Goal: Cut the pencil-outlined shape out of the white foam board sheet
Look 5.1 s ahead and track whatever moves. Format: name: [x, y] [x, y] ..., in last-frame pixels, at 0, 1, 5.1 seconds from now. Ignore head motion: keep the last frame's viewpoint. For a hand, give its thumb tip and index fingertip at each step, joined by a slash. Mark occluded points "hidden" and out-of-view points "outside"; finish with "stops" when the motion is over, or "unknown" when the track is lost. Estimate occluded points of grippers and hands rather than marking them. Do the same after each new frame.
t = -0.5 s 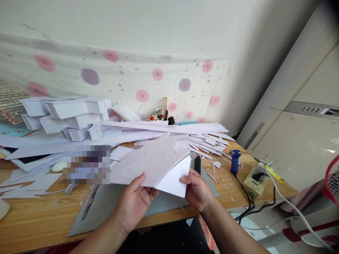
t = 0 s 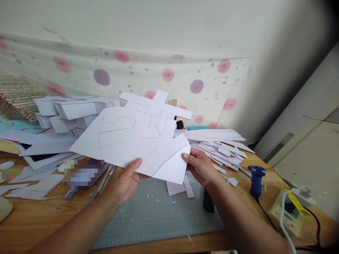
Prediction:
white foam board sheet with pencil outlines: [135, 135] [135, 133] [157, 137]
white foam board corner offcut: [174, 168] [166, 170] hidden
left hand: [143, 157]/[141, 144] [137, 155]/[134, 143] [138, 149]/[144, 151]
right hand: [183, 154]/[182, 157] [175, 159]/[175, 162] [183, 152]/[183, 151]

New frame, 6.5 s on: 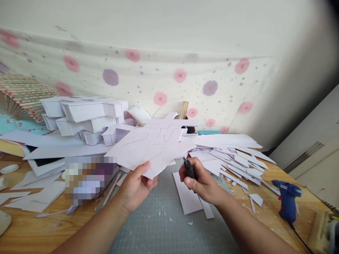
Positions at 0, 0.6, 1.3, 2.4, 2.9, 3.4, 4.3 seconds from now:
white foam board sheet with pencil outlines: [149, 145] [165, 151] stops
black utility knife: [189, 169] [187, 176] [184, 179] [177, 188] [178, 183] [171, 188] [173, 190]
left hand: [153, 162]/[154, 163] [163, 169]/[165, 172] [164, 172]/[164, 177] [162, 173]/[156, 182] [162, 173]/[157, 181] [163, 172]/[155, 186] [163, 173]/[155, 186]
right hand: [184, 180]/[185, 174] [185, 180]/[186, 188] [182, 184]/[183, 191] [175, 197]/[175, 198] [177, 188]/[179, 195] [171, 195]/[174, 199] [173, 197]/[168, 199]

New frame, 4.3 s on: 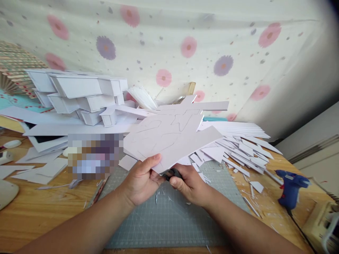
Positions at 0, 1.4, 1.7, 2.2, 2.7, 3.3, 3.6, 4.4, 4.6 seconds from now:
white foam board sheet with pencil outlines: [167, 135] [160, 131] [146, 131] [148, 135] [146, 138] stops
black utility knife: [173, 174] [172, 184] [187, 165] [175, 172] [177, 170] stops
left hand: [162, 156]/[154, 168] [160, 154]/[153, 169] [157, 152]/[154, 168] [157, 155]/[152, 180] [161, 160]/[151, 191] [161, 160]/[151, 194] [164, 163]/[152, 196] stops
right hand: [172, 181]/[166, 181] [169, 193]/[167, 187] [189, 179]/[176, 154] [174, 187]/[167, 169] [174, 183]/[171, 168] [173, 186]/[170, 171] [175, 183]/[172, 170] [172, 187]/[168, 171] [174, 184]/[171, 170]

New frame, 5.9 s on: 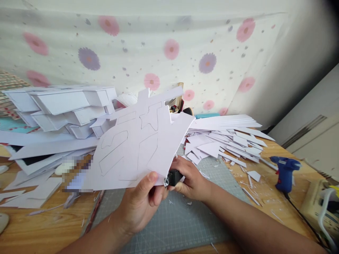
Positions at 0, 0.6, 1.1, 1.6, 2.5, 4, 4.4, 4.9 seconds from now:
black utility knife: [173, 178] [172, 179] [179, 167] [182, 161] [183, 160] [187, 160] [195, 150] [188, 158]
left hand: [157, 171]/[151, 206] [156, 171]/[150, 206] [159, 175]/[154, 207] [160, 176]/[154, 208] [160, 171]/[154, 201] [161, 179]/[154, 209] stops
right hand: [169, 192]/[166, 176] [170, 192]/[166, 176] [174, 180]/[171, 167] [175, 171]/[174, 161] [180, 171]/[176, 158] [183, 175]/[179, 159] [191, 159]/[186, 152] [187, 168]/[183, 157]

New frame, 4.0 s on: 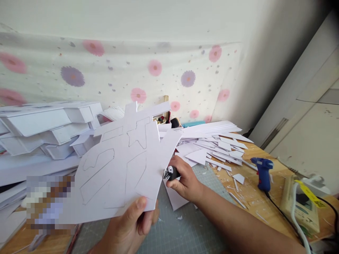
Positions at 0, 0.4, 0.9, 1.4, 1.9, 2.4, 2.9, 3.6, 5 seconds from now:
white foam board sheet with pencil outlines: [122, 168] [122, 170] [120, 169] [119, 170] [124, 170] [125, 168] [127, 169] [105, 157] [120, 152]
black utility knife: [172, 173] [179, 161] [173, 170] [177, 162] [182, 157] [182, 159] [195, 148] [167, 191] [189, 160]
left hand: [144, 197]/[138, 232] [146, 198]/[139, 235] [145, 197]/[139, 231] [147, 197]/[139, 231] [149, 196]/[139, 233] [149, 197]/[140, 232] [152, 195]/[145, 228] [135, 174]/[134, 197] [148, 182]/[150, 186]
right hand: [167, 189]/[165, 173] [174, 171]/[171, 164] [171, 181]/[168, 170] [173, 173]/[172, 166] [180, 164]/[177, 160] [179, 164]/[178, 159] [192, 142]/[190, 145] [164, 183]/[165, 194] [177, 152]/[180, 150]

